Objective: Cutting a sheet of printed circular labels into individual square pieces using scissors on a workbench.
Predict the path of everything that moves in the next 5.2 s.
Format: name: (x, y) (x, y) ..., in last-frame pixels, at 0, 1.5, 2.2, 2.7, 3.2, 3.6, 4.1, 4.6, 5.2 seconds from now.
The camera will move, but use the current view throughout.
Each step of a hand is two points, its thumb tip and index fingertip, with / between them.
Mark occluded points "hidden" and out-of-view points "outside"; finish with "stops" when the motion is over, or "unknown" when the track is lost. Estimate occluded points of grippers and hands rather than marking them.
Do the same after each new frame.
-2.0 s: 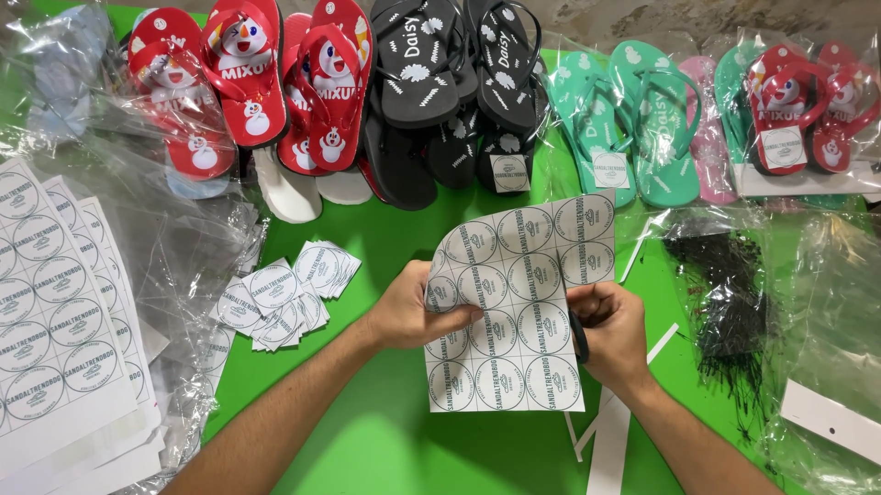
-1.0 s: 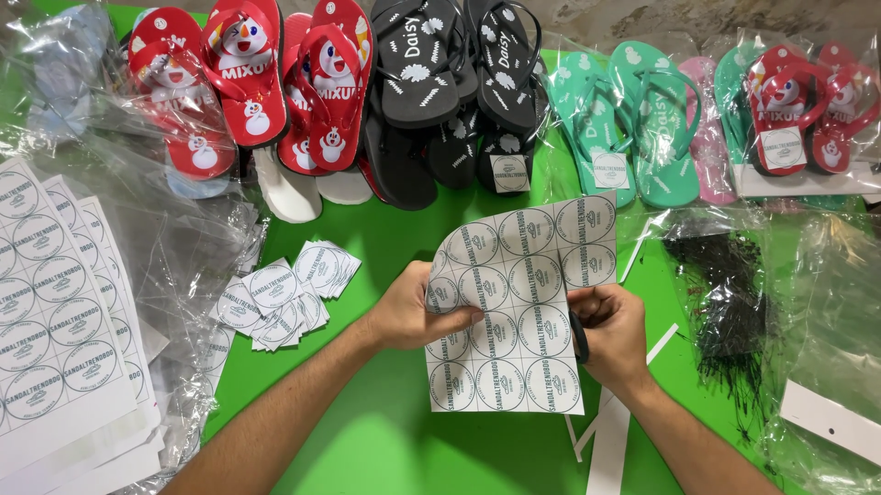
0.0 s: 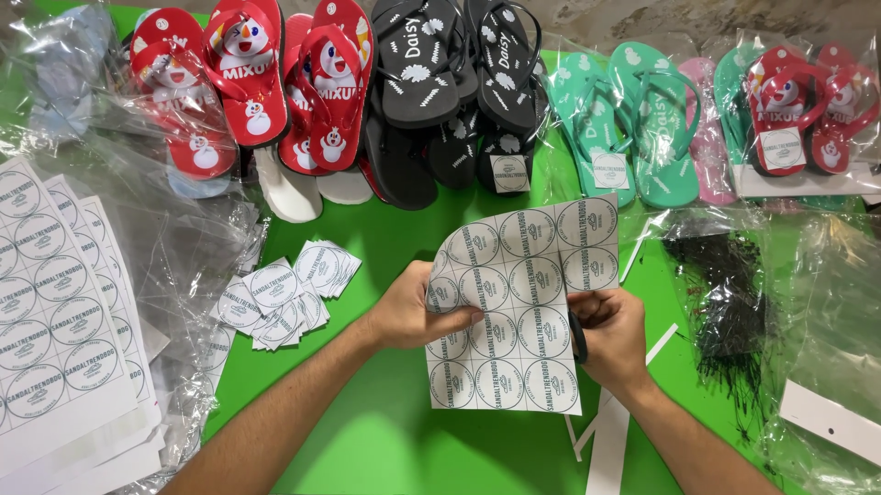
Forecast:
sheet of printed circular labels: (505, 308) (490, 301) (525, 288) (516, 270) (463, 238) (451, 212) (459, 222) (470, 208) (421, 206)
black-handled scissors: (574, 327) (569, 328) (640, 290) (599, 292) (604, 299) (618, 260) (584, 284) (600, 295) (575, 297)
left hand: (487, 312)/(484, 306) (421, 285)/(434, 260) (420, 273)/(468, 242) (471, 422)/(526, 317) (453, 322)/(462, 329) (435, 293)/(475, 259) (402, 270)/(465, 248) (485, 307)/(490, 302) (474, 258)/(473, 295)
right hand: (546, 317)/(561, 303) (525, 327)/(539, 322) (617, 294)/(620, 268) (560, 302)/(588, 281) (562, 302)/(593, 282) (598, 252)/(608, 245) (546, 303)/(568, 272) (555, 302)/(588, 276) (538, 310)/(561, 283)

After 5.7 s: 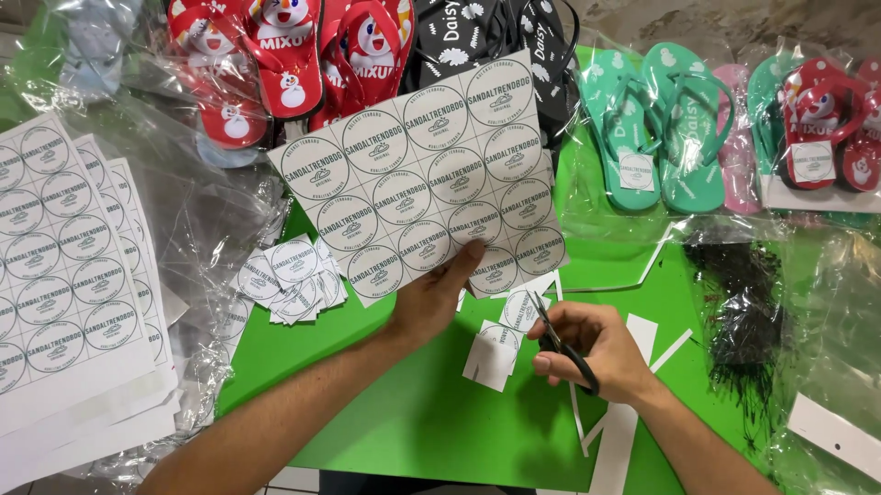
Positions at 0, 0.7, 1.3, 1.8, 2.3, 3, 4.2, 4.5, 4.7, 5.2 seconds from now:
left hand: (471, 254)/(486, 248) (483, 254)/(497, 253) (487, 259)/(499, 262) (486, 258)/(497, 256) (486, 259)/(497, 253) (486, 255)/(502, 265) (488, 261)/(507, 268) (491, 262)/(505, 277) (491, 264)/(508, 268) (493, 266)/(503, 280)

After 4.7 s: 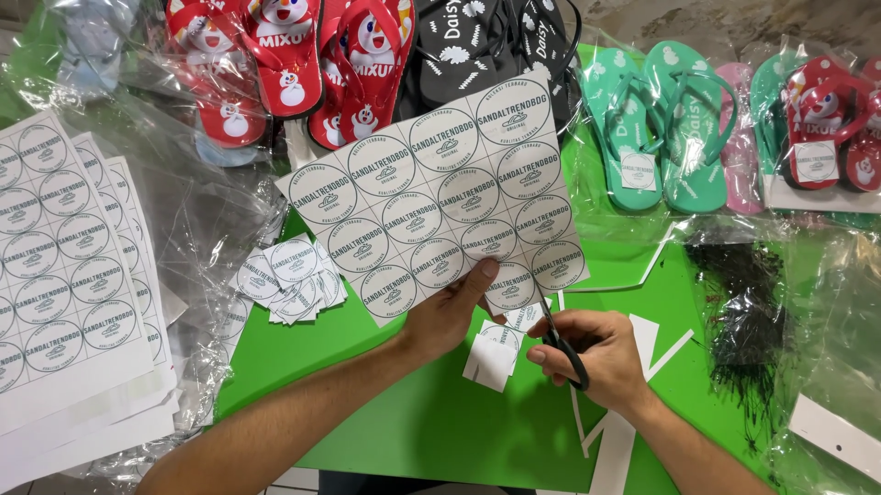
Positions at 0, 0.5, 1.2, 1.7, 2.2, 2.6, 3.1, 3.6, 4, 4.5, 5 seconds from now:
sheet of printed circular labels: (440, 197) (440, 197) (447, 203) (451, 204) (453, 205) (454, 205) (456, 205) (458, 208) stops
left hand: (492, 264)/(510, 268) (495, 266)/(504, 280) (498, 269)/(504, 305) (500, 271)/(504, 306) (500, 269)/(508, 315) (500, 269)/(497, 323) (501, 271)/(511, 310) (505, 273)/(504, 318) (504, 274)/(508, 315) (505, 276)/(492, 319) (510, 276)/(507, 321)

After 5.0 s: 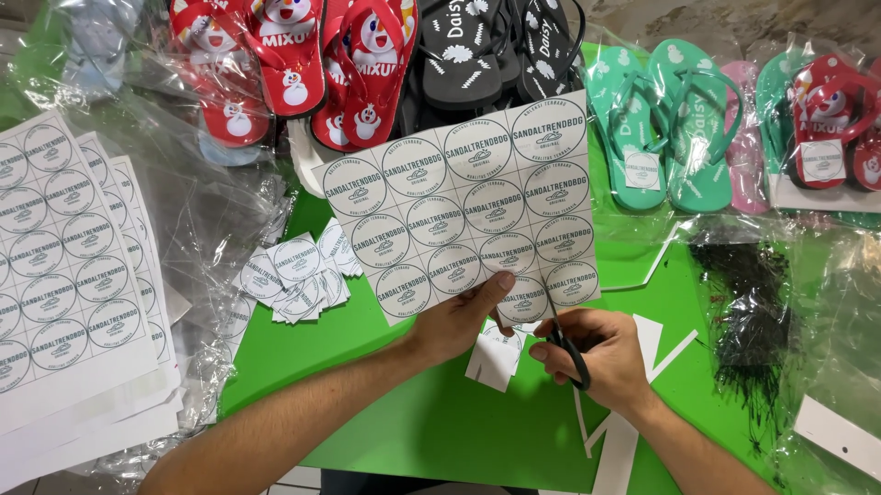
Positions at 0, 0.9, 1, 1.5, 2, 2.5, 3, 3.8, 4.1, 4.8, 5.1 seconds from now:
sheet of printed circular labels: (467, 210) (468, 211) (468, 211) (470, 214) (471, 215) (472, 216) (473, 217) (471, 216) (452, 204) (480, 213) (494, 236)
black-handled scissors: (559, 331) (558, 332) (558, 331) (558, 332) (559, 332) (559, 332) (559, 332) (557, 332) (558, 338) (643, 286) (627, 298)
left hand: (512, 275)/(509, 320) (512, 277)/(507, 323) (512, 277)/(511, 322) (512, 280)/(524, 313) (513, 281)/(524, 308) (514, 282)/(526, 296) (514, 283)/(526, 299) (515, 281)/(525, 307) (499, 266)/(514, 305) (511, 291)/(512, 298) (536, 284)/(520, 304)
right hand: (532, 348)/(540, 337) (533, 347)/(540, 336) (532, 347)/(542, 338) (532, 347)/(542, 337) (533, 347)/(543, 339) (534, 347)/(540, 333) (533, 347)/(541, 331) (531, 347)/(543, 335) (527, 358)/(540, 341) (595, 282)/(630, 258) (578, 297)/(615, 274)

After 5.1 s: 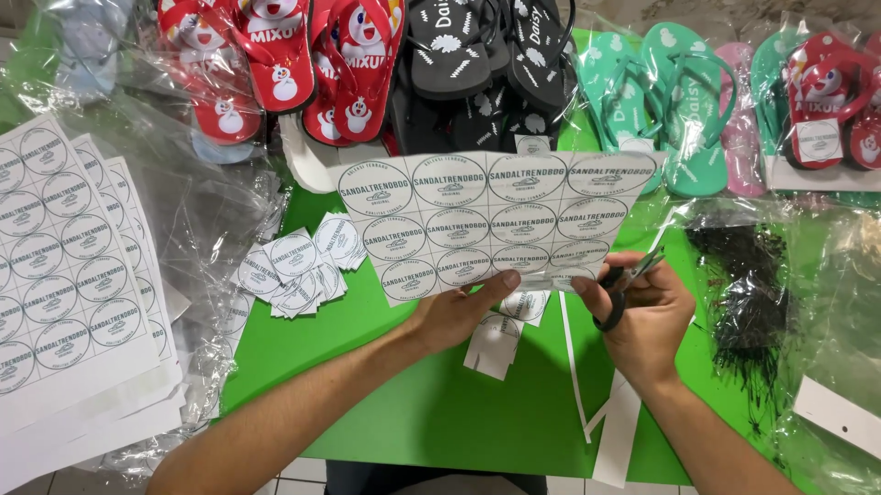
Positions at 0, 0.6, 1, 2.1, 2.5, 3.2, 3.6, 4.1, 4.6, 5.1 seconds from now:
sheet of printed circular labels: (487, 226) (483, 201) (471, 190) (507, 138) (520, 154) (529, 159) (530, 160) stops
black-handled scissors: (621, 283) (569, 312) (590, 290) (555, 323) stops
left hand: (528, 271)/(515, 292) (526, 293)/(519, 299) (497, 291)/(485, 317) (495, 259)/(500, 242) (492, 263)/(503, 240) (501, 271)/(499, 244) (505, 272)/(501, 246) stops
right hand: (572, 283)/(609, 259) (527, 318)/(545, 290) (551, 296)/(569, 273) (528, 343)/(530, 324) stops

